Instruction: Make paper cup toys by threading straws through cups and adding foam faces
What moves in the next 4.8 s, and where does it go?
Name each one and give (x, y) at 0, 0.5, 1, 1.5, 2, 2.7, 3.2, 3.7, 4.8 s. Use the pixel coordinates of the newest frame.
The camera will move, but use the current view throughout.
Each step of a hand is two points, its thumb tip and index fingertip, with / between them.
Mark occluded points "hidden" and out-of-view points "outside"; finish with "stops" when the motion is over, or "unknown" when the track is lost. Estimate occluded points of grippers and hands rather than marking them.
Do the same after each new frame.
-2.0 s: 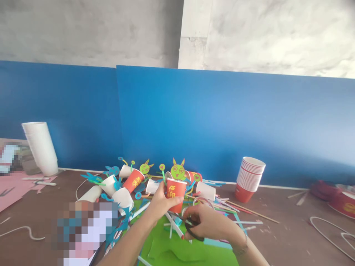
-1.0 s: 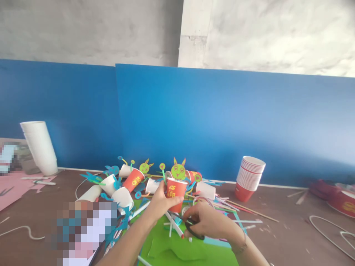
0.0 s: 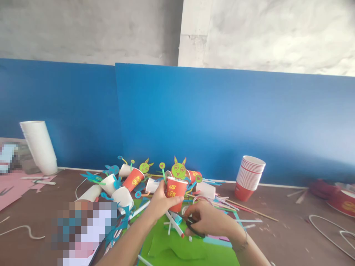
black-handled scissors: (189, 222) (189, 222) (189, 222) (189, 221) (190, 222) (164, 252) (159, 236) stops
left hand: (184, 197)/(175, 183) (184, 197)/(176, 182) (184, 197)/(176, 182) (183, 196)/(174, 183) (183, 195)/(175, 183) (180, 190)/(164, 172) (179, 190)/(168, 178) unknown
right hand: (188, 235)/(191, 232) (189, 234)/(190, 231) (192, 232)/(192, 235) (189, 232)/(189, 230) (186, 232)/(187, 230) outside/(165, 253) (173, 205)/(175, 212) (172, 203)/(176, 214) (177, 203)/(174, 192)

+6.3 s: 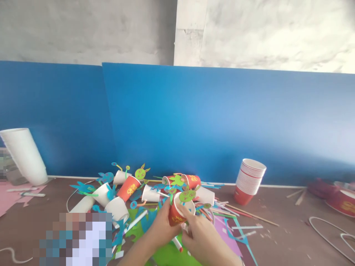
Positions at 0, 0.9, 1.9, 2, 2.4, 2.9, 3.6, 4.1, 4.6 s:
red cup toy with green foam face and green and blue straw arms: (180, 209) (180, 207) (171, 199) (170, 199) (171, 198) (182, 213) (172, 201) stops
left hand: (186, 226)/(183, 197) (186, 224)/(182, 197) (176, 200)/(173, 194) (175, 200)/(172, 193) (179, 207)/(172, 188) (191, 231)/(184, 200) (177, 203)/(173, 193) stops
right hand: (190, 233)/(175, 204) (189, 229)/(178, 207) (174, 211)/(175, 223) (173, 211)/(175, 224) (185, 209)/(182, 205) (186, 199)/(189, 204) (171, 216)/(169, 222) (171, 215)/(173, 227) (172, 217)/(173, 230)

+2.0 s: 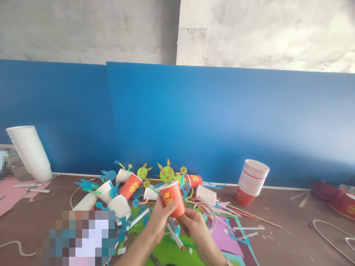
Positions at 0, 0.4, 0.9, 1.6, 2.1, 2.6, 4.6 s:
red cup toy with green foam face and green and blue straw arms: (172, 198) (173, 197) (184, 212) (174, 200) (174, 200) (176, 200) hidden
left hand: (177, 199)/(174, 192) (181, 206)/(174, 188) (193, 230)/(186, 199) (179, 202)/(175, 192) stops
right hand: (175, 210)/(177, 223) (187, 209)/(184, 205) (188, 199)/(191, 204) (172, 215)/(171, 220) (173, 214)/(174, 226) (173, 215)/(174, 229) (168, 233)/(164, 233)

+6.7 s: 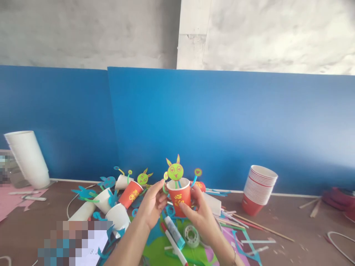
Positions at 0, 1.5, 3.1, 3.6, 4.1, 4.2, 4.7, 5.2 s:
red cup toy with green foam face and green and blue straw arms: (180, 197) (178, 202) (156, 190) (150, 188) (145, 187) (146, 185) (143, 190) (137, 195)
red cup toy with green foam face and yellow straw arms: (199, 187) (199, 187) (199, 187) (199, 187) (199, 187) (199, 187) (195, 187) (190, 181)
left hand: (166, 180)/(165, 188) (163, 180)/(162, 180) (145, 178)/(145, 180) unknown
right hand: (180, 201)/(184, 186) (178, 206)/(181, 190) (180, 234)/(177, 230) unknown

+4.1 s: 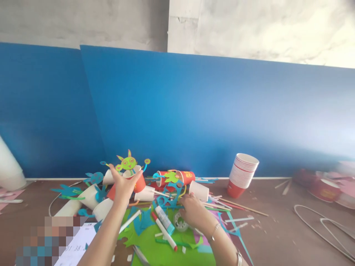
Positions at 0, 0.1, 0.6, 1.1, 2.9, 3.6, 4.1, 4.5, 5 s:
red cup toy with green foam face and green and blue straw arms: (135, 180) (135, 178) (132, 184) (126, 189) (128, 200) stops
red cup toy with green foam face and yellow straw arms: (186, 177) (186, 177) (184, 177) (180, 172) (177, 186) (177, 186) (186, 177) (178, 173) (159, 180)
yellow bendy straw: hidden hidden hidden hidden (142, 172) (147, 159) (150, 166) (157, 173) (149, 173)
left hand: (140, 170)/(110, 163) (144, 172)/(113, 163) (140, 173)/(116, 159) (137, 169)/(118, 159) (123, 166)/(121, 159) (145, 171)/(147, 163) (152, 173)/(157, 174) (166, 181)/(165, 174) (166, 182)/(161, 173)
right hand: (184, 211)/(179, 209) (184, 207)/(181, 209) (186, 187)/(178, 172) (177, 178)/(179, 167) (144, 173)/(146, 169) (146, 164)/(145, 165) (185, 186)/(183, 173) (180, 182)/(176, 171) (203, 200)/(200, 182)

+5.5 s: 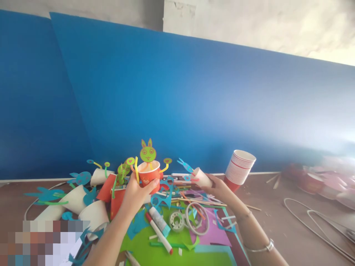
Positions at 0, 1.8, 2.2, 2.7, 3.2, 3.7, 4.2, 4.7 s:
black-handled scissors: (133, 260) (133, 260) (133, 260) (133, 260) (133, 260) (133, 260) outside (160, 264)
red cup toy with green foam face and yellow straw arms: (149, 177) (165, 188) (172, 188) (172, 187) (171, 193) stops
white cup toy with blue foam face: (202, 178) (195, 183) stops
yellow bendy straw: (137, 171) (167, 188) (176, 188) (185, 202) (174, 204) stops
plain red paper cup: hidden hidden hidden (239, 159) (241, 157) (192, 188) (145, 206) (141, 207)
left hand: (157, 177)/(148, 165) (164, 194)/(160, 186) (171, 196)/(173, 195) (168, 204)/(175, 198) (163, 202)/(169, 199) (178, 225)/(166, 187) (153, 213)/(146, 199) (139, 209)/(137, 196)
right hand: (202, 187)/(201, 176) (221, 195)/(228, 199) (185, 206)/(176, 204) (247, 164)/(240, 160) (241, 145)/(242, 139) (208, 191)/(203, 193) outside unknown

